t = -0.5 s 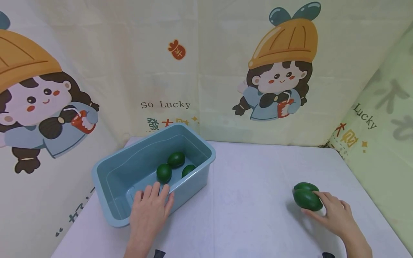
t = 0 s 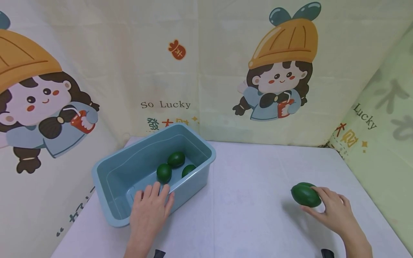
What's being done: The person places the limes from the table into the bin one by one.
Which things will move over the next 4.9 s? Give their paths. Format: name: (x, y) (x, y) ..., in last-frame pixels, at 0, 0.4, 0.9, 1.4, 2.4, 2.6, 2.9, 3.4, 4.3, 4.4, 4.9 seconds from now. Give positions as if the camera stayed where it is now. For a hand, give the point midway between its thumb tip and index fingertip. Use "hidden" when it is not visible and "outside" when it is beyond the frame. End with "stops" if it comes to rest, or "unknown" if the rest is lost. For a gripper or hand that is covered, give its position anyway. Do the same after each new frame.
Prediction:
green lime: (306, 196) (302, 192) (296, 188) (289, 183) (277, 176) (275, 174) (272, 170) (265, 165) (255, 156) (254, 155) (244, 149)
right hand: (309, 201) (305, 197) (299, 192) (292, 188) (279, 181) (277, 179) (275, 175) (268, 169) (257, 159) (256, 159) (246, 153)

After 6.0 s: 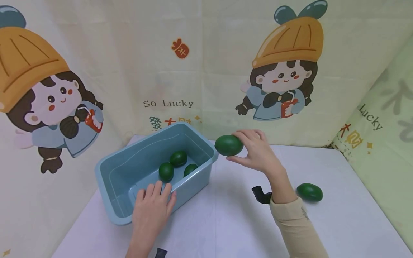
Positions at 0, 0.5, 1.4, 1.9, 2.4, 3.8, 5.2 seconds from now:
green lime: (229, 145) (219, 147) (199, 151) (189, 152) (181, 157) (163, 190) (163, 190)
right hand: (230, 149) (220, 150) (199, 153) (189, 155) (181, 159) (176, 162) (194, 163)

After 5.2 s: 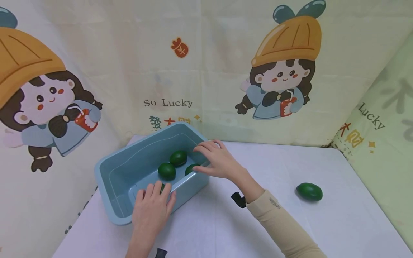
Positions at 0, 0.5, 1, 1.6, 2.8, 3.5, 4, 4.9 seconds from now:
right hand: (193, 161) (202, 162) (213, 163) (221, 166) (247, 168) (264, 171) (274, 173) (291, 175)

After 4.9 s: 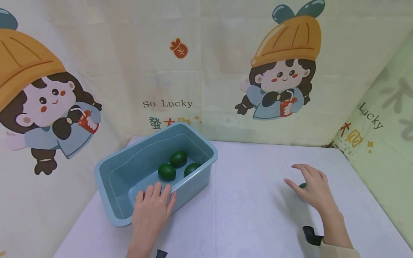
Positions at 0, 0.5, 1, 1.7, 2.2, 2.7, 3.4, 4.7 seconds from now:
green lime: (303, 186) (303, 186) (303, 186) (303, 186) (303, 186) (303, 186) (303, 186) (311, 192)
right hand: (291, 175) (303, 178) (311, 183) (315, 189) (317, 193) (318, 195) (317, 195) (314, 196)

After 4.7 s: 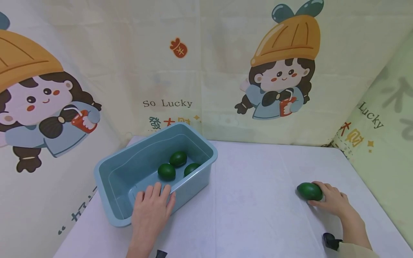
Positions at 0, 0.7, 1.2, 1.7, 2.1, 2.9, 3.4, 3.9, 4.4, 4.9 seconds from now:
green lime: (310, 191) (309, 191) (309, 188) (309, 185) (307, 183) (300, 177) (294, 173) (286, 169) (279, 166) (273, 162)
right hand: (314, 195) (314, 195) (313, 192) (313, 189) (311, 186) (305, 180) (298, 177) (290, 172) (283, 169) (276, 165)

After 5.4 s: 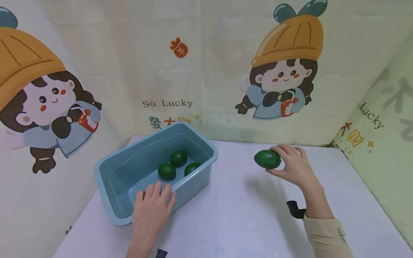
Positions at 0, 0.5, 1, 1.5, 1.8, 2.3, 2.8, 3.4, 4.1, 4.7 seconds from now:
green lime: (267, 159) (258, 154) (250, 153) (240, 150) (235, 147) (225, 145) (215, 141) (200, 140) (186, 143) (181, 146)
right hand: (271, 162) (261, 158) (253, 155) (243, 152) (237, 149) (227, 146) (216, 143) (201, 141) (186, 144) (180, 147)

